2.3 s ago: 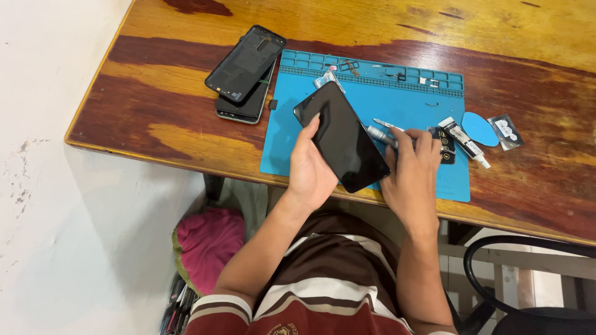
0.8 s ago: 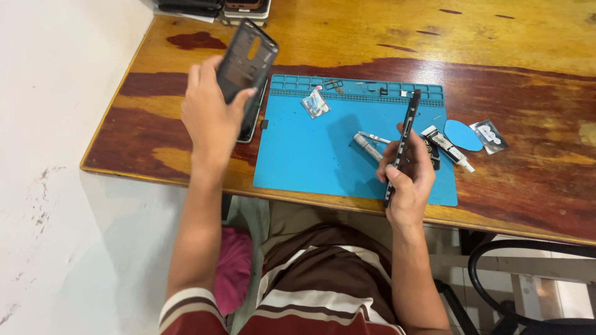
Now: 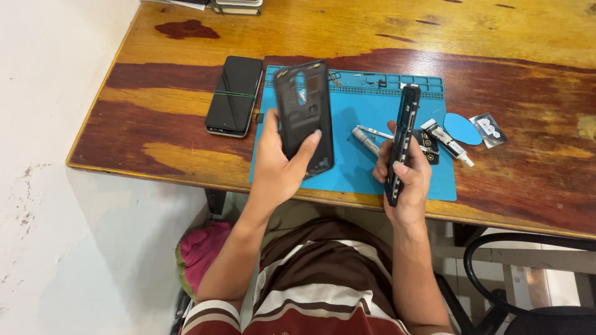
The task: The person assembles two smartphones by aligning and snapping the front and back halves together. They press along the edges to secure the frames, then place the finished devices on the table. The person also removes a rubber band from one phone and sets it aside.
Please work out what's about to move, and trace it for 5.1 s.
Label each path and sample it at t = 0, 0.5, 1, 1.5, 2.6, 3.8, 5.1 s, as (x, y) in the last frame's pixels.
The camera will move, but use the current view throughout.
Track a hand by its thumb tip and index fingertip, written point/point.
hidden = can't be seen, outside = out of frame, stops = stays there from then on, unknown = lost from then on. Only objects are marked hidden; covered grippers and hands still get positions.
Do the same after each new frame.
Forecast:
black smartphone body with exposed internals: (402, 144) (400, 145) (400, 146) (389, 139) (352, 139) (315, 126) (296, 154)
dark phone back cover with camera cutout: (304, 118) (304, 138) (305, 138) (309, 142) (313, 148) (304, 125) (304, 146)
left hand: (315, 135)/(303, 116) (333, 144)/(308, 131) (290, 134)/(316, 118) (289, 133)/(318, 115) (294, 137)/(322, 121) (314, 136)/(321, 131) (279, 139)/(294, 129)
right hand: (398, 164)/(392, 124) (398, 166)/(388, 126) (399, 165)/(388, 126) (401, 149)/(370, 133) (377, 150)/(356, 156) (327, 160)/(327, 134) (342, 183)/(342, 167)

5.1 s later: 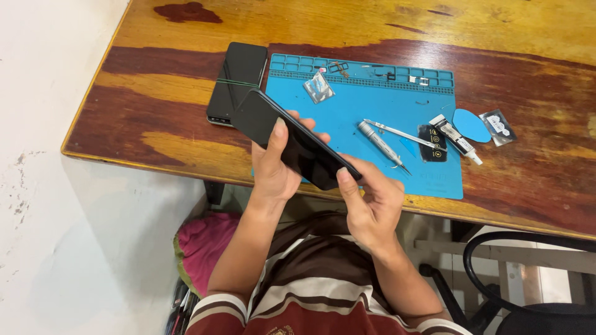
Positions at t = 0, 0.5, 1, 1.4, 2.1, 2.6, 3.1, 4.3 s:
black smartphone body with exposed internals: (296, 141) (314, 151) (316, 154) (308, 145) (310, 144) (359, 134) (362, 141) (372, 150)
dark phone back cover with camera cutout: (304, 133) (322, 141) (327, 141) (316, 147) (298, 158) (309, 168) (312, 180) (301, 187)
left hand: (279, 125)/(294, 115) (309, 135)/(320, 127) (300, 123)/(308, 113) (238, 121)/(300, 96) (240, 124)/(294, 103) (241, 128)/(302, 107) (247, 155)/(307, 113) (222, 152)/(307, 126)
right hand: (342, 171)/(342, 156) (335, 161)/(338, 144) (343, 157)/(341, 143) (318, 177)/(338, 134) (341, 166)/(341, 145) (409, 155)/(385, 167) (419, 160)/(393, 157) (430, 168)/(400, 167)

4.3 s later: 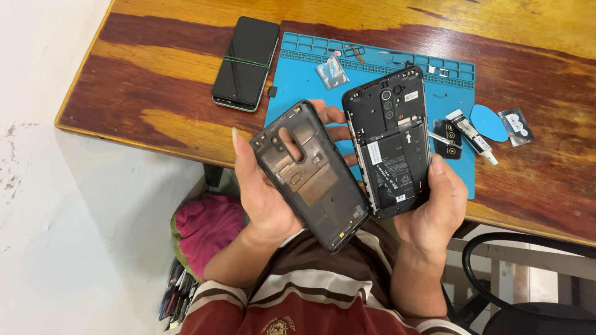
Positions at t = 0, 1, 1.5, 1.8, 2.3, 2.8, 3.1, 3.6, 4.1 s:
black smartphone body with exposed internals: (388, 141) (398, 125) (324, 119) (330, 126) stops
dark phone back cover with camera cutout: (310, 176) (291, 169) (257, 165) (288, 165) (316, 169) (339, 195) (343, 200) (346, 202) (348, 208)
left hand: (229, 134)/(321, 112) (208, 155)/(271, 103) (161, 158)/(232, 109) (205, 153)/(270, 104) (262, 152)/(304, 105) (314, 225)/(333, 128) (319, 244)/(337, 134) (324, 249)/(343, 136) (327, 257)/(349, 142)
right hand: (441, 163)/(409, 160) (443, 152)/(416, 149) (347, 142)/(342, 122) (341, 156)/(340, 130) (362, 148)/(361, 129) (355, 176)/(358, 160) (356, 175)/(361, 165) stops

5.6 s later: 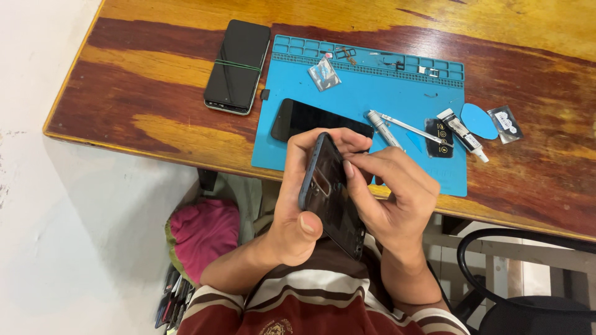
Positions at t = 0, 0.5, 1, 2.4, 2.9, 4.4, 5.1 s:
black smartphone body with exposed internals: (320, 122) (320, 122) (320, 122) (317, 118) (318, 119) (333, 125) (334, 125)
dark phone back cover with camera cutout: (332, 196) (335, 195) (333, 193) (271, 181) (280, 182) (313, 164) (317, 164)
left hand: (309, 228)/(332, 133) (316, 220)/(338, 137) (316, 206)/(338, 133) (186, 132)/(285, 118) (197, 131)/(289, 116) (265, 128)/(295, 103) (273, 127)/(297, 102)
right hand: (349, 164)/(354, 155) (347, 161)/(351, 157) (346, 159)/(348, 157) (331, 140)/(334, 122) (334, 139)/(336, 118) (370, 131)/(362, 122) (371, 128)/(360, 122)

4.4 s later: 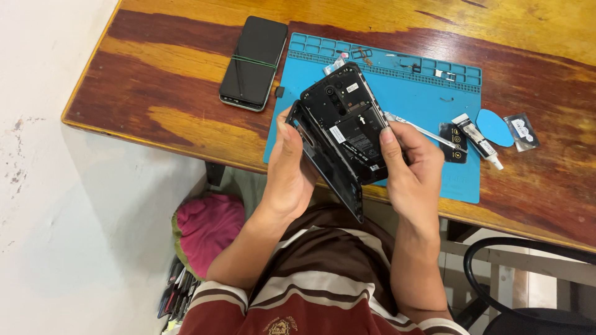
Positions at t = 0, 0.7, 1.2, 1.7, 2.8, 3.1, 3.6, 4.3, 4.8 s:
black smartphone body with exposed internals: (347, 125) (348, 124) (344, 130) (334, 143) (323, 167) (328, 172) (329, 179) (341, 187) (347, 193)
dark phone back cover with camera cutout: (325, 163) (329, 163) (330, 168) (318, 159) (327, 155) (331, 162) (331, 171) (348, 170) (355, 173)
left hand: (280, 124)/(310, 101) (287, 124)/(311, 101) (283, 116)/(308, 89) (277, 123)/(300, 93) (265, 155)/(286, 107) (288, 150)/(290, 126) (290, 164)/(295, 143) (323, 160)/(327, 142) (342, 165)/(351, 149)
right hand: (383, 133)/(375, 123) (384, 129)/(373, 123) (373, 141)/(369, 129) (355, 158)/(362, 142) (364, 185)/(366, 173) (369, 191)/(374, 175) (389, 195)/(383, 180) (369, 183)/(366, 169) (365, 181)/(363, 179)

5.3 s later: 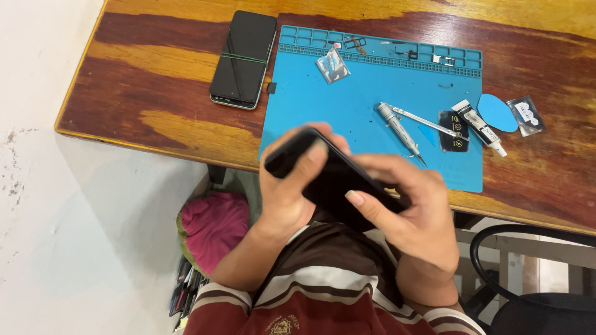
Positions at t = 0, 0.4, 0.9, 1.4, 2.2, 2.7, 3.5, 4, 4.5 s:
black smartphone body with exposed internals: (335, 181) (316, 153) (311, 150) (325, 121) (345, 108) (333, 119) (342, 128) stops
dark phone back cover with camera cutout: (345, 161) (332, 154) (319, 146) (308, 140) (323, 192) (337, 202) (335, 211) stops
left hand: (316, 149)/(325, 129) (219, 131)/(287, 105) (219, 143)/(286, 88) (246, 110)/(303, 88) (229, 199)/(301, 120) (325, 188)/(317, 132) (247, 188)/(345, 163) (253, 193)/(346, 163) (271, 216)/(350, 164)
right hand: (351, 193)/(359, 156) (333, 199)/(363, 139) (326, 195)/(341, 150) (357, 145)/(356, 135) (365, 133)/(370, 119) (349, 168)/(351, 137) (379, 211)/(389, 182) (370, 197)/(375, 180) (367, 187)/(378, 176)

